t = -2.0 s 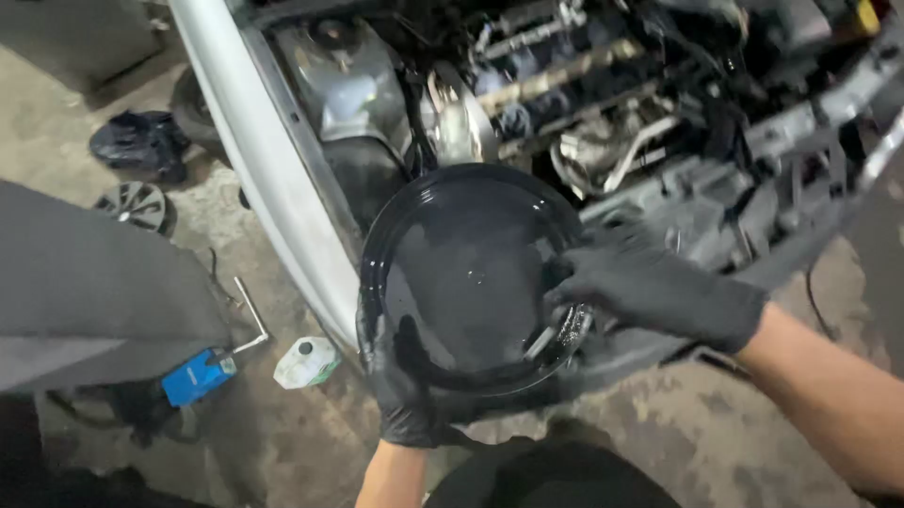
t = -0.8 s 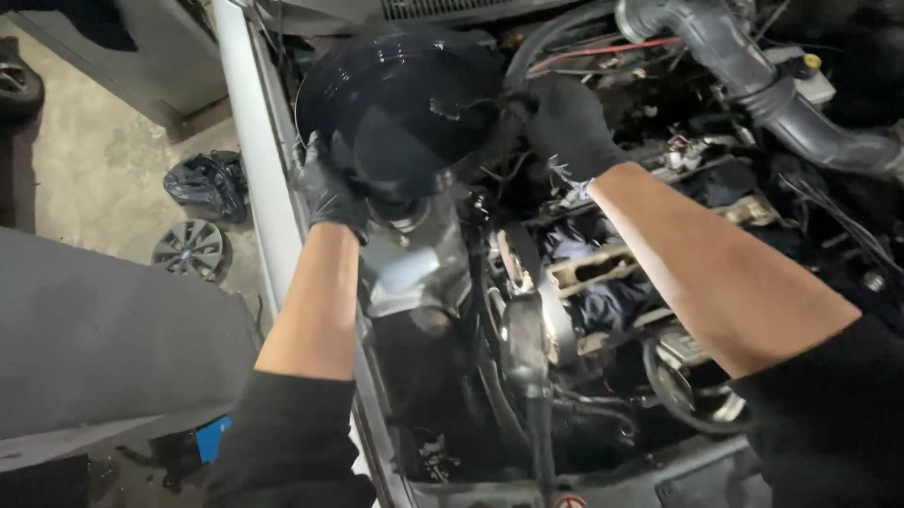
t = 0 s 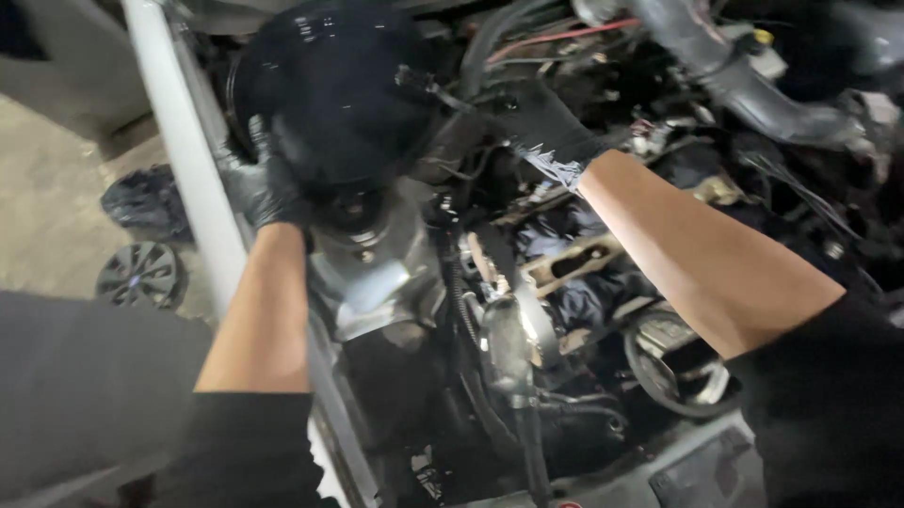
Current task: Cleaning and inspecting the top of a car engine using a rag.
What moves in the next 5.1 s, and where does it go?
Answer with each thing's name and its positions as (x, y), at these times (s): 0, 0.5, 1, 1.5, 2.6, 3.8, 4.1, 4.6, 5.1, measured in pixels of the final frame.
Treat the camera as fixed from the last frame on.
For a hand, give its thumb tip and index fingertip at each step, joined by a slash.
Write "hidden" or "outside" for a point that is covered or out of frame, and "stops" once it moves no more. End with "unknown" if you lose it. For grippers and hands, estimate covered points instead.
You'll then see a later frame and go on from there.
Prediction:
round black plastic pan: (336, 96) (475, 217) stops
small black-handled brush: (449, 99) (663, 271) (642, 359) (612, 347) (605, 331) (609, 323) hidden hidden hidden
left hand: (260, 115)/(233, 116) (416, 204)/(419, 185) (602, 319)/(618, 308) (611, 315)/(618, 281) (625, 299)/(628, 266) (564, 336)/(571, 304) (561, 346)/(569, 314) (563, 355)/(571, 324) (562, 357)/(570, 327)
right hand: (484, 118)/(478, 103) (691, 300)/(677, 285) (669, 383)/(654, 346) (632, 354)/(596, 338) (605, 345)/(607, 339) (613, 338)/(611, 337) (604, 339)/(602, 335) (600, 336)/(600, 332) (597, 327)/(595, 321)

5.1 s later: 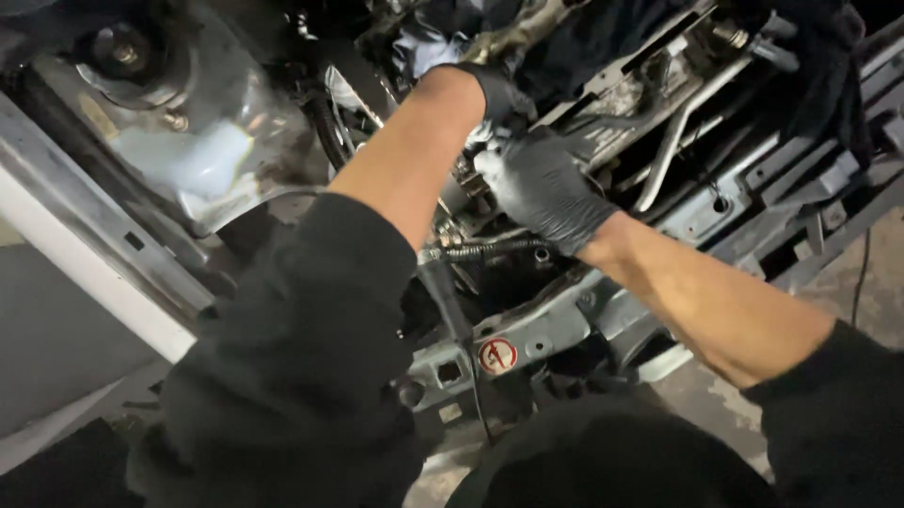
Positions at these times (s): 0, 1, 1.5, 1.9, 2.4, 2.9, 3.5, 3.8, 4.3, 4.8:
small black-handled brush: hidden hidden hidden hidden hidden (511, 175) (598, 295) (488, 310) (457, 88) (511, 78)
black cloth rag: (822, 78) (822, 78) (822, 78) (822, 78) (822, 78) (822, 78) (822, 78) (822, 78) (762, 68) (600, 74)
left hand: (471, 206)/(480, 168) (473, 203)/(481, 166) (471, 201)/(480, 165) (470, 201)/(480, 164) (465, 198)/(476, 163) (501, 116)/(515, 73) (609, 279)/(622, 248) (470, 288)/(476, 270) (401, 126)/(406, 96) (495, 107)/(498, 67)
right hand: (491, 162)/(490, 155) (495, 181)/(499, 178) (504, 171)/(502, 163) (482, 175)/(482, 168) (499, 175)/(491, 167) (525, 179)/(526, 165) (611, 254)/(581, 265) (779, 163)/(815, 141) (742, 119)/(762, 85) (496, 195)/(496, 175)

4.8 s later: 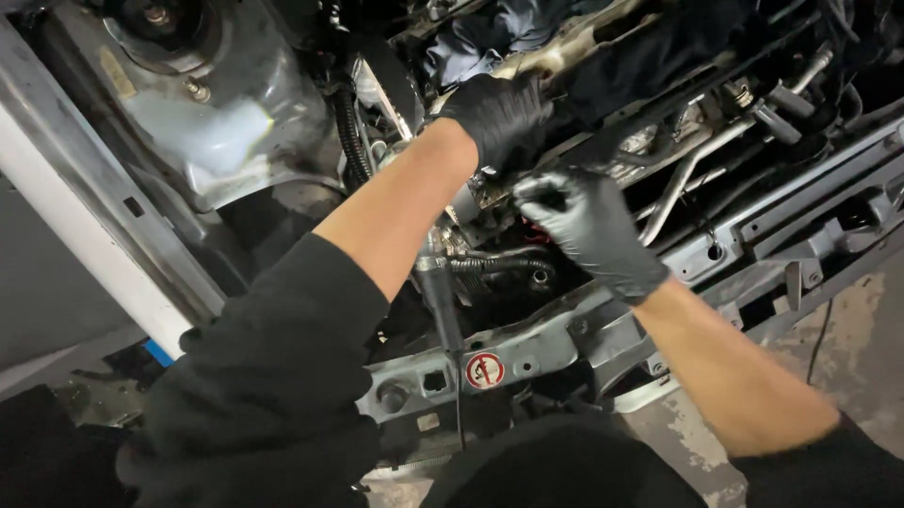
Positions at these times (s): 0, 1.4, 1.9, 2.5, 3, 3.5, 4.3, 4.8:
black cloth rag: (643, 106) (634, 106) (645, 108) (638, 115) (635, 115) (632, 109) (629, 120) (637, 123)
left hand: (524, 121)/(534, 84) (516, 133)/(538, 122) (511, 140)/(541, 122) (540, 123)/(543, 120) (523, 129)/(539, 122) (524, 164)/(543, 121) (538, 131)/(543, 120) (505, 150)/(540, 125)
right hand: (519, 203)/(523, 184) (496, 212)/(493, 198) (528, 199)/(526, 188) (528, 197)/(525, 188) (538, 194)/(532, 182) (566, 179)/(567, 172) (501, 239)/(488, 221) (499, 204)/(504, 196)

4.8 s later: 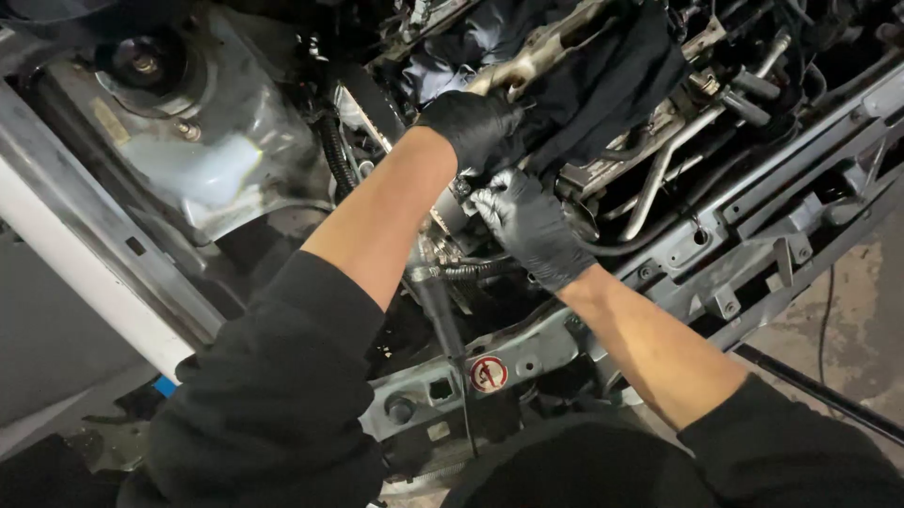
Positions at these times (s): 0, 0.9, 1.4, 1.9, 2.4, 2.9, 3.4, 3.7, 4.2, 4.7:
small black-handled brush: (520, 107) (483, 133) (467, 212) (475, 189) (571, 137) (544, 164) (541, 162) hidden hidden hidden
black cloth rag: (600, 110) (665, 64) (697, 41) (697, 24) (699, 32) stops
left hand: (479, 152)/(511, 123) (435, 167)/(455, 126) (452, 229)/(461, 209) (465, 219)/(461, 195) (529, 165)/(533, 113) (479, 152)/(521, 145) (504, 147)/(524, 116) (515, 137)/(521, 100) (514, 143)/(525, 104) (513, 146)/(533, 109)

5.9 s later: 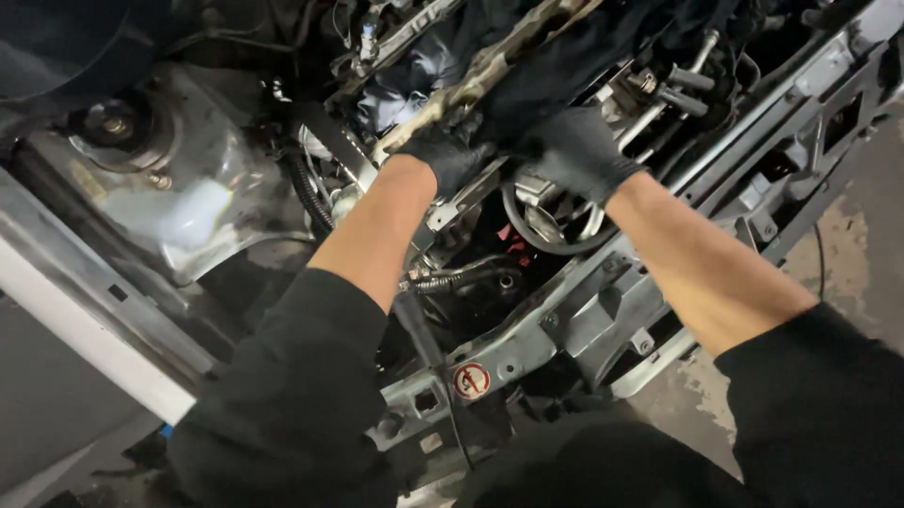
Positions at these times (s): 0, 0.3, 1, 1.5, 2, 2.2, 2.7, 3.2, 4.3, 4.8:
small black-handled brush: hidden hidden hidden hidden (536, 155) (534, 151) (617, 111) hidden hidden hidden
black cloth rag: (636, 28) (636, 28) (636, 28) (636, 28) (636, 28) (636, 28) (636, 28) (681, 18) (697, 13) (620, 95)
left hand: (488, 149)/(477, 112) (488, 149)/(478, 113) (487, 150)/(474, 113) (484, 152)/(473, 114) (482, 154)/(470, 111) (476, 172)/(480, 119) (446, 192)/(491, 138) (498, 134)/(529, 127) (484, 171)/(524, 138) (479, 197)/(528, 134)
right hand: (527, 167)/(530, 151) (527, 170)/(536, 153) (531, 169)/(544, 150) (538, 160)/(544, 146) (540, 163)/(543, 154) (532, 163)/(538, 152) (608, 119)/(602, 104) outside (738, 6)/outside (646, 93)/(649, 62)

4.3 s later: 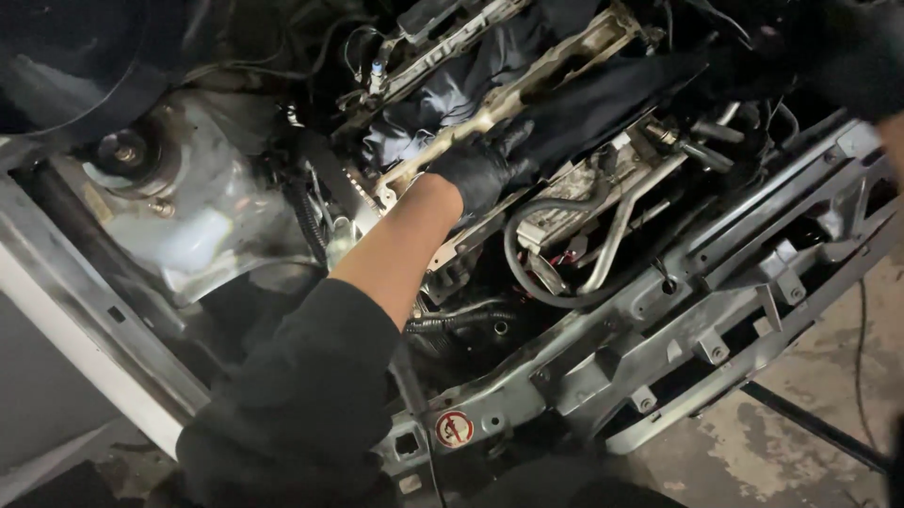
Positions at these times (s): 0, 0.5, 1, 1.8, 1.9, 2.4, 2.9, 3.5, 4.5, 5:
black cloth rag: (692, 78) (603, 153) (661, 33) (509, 149) (513, 146) (512, 144) (518, 139) (625, 129) (529, 139) (520, 131)
left hand: (478, 209)/(520, 181) (469, 235)/(519, 180) (469, 209)/(489, 175) (475, 173)/(488, 170) (477, 161)/(489, 171) (481, 152)/(486, 168) (477, 175)/(482, 174) (464, 214)/(490, 182) (478, 191)/(504, 176) (468, 216)/(495, 187)
right hand: (740, 70)/(743, 47) (637, 150)/(642, 120) (689, 72)/(695, 30) (474, 235)/(448, 221) (479, 234)/(450, 225) (476, 239)/(454, 226) (500, 238)/(458, 225) (707, 82)/(734, 64) (497, 209)/(490, 200) (518, 173)/(536, 159)

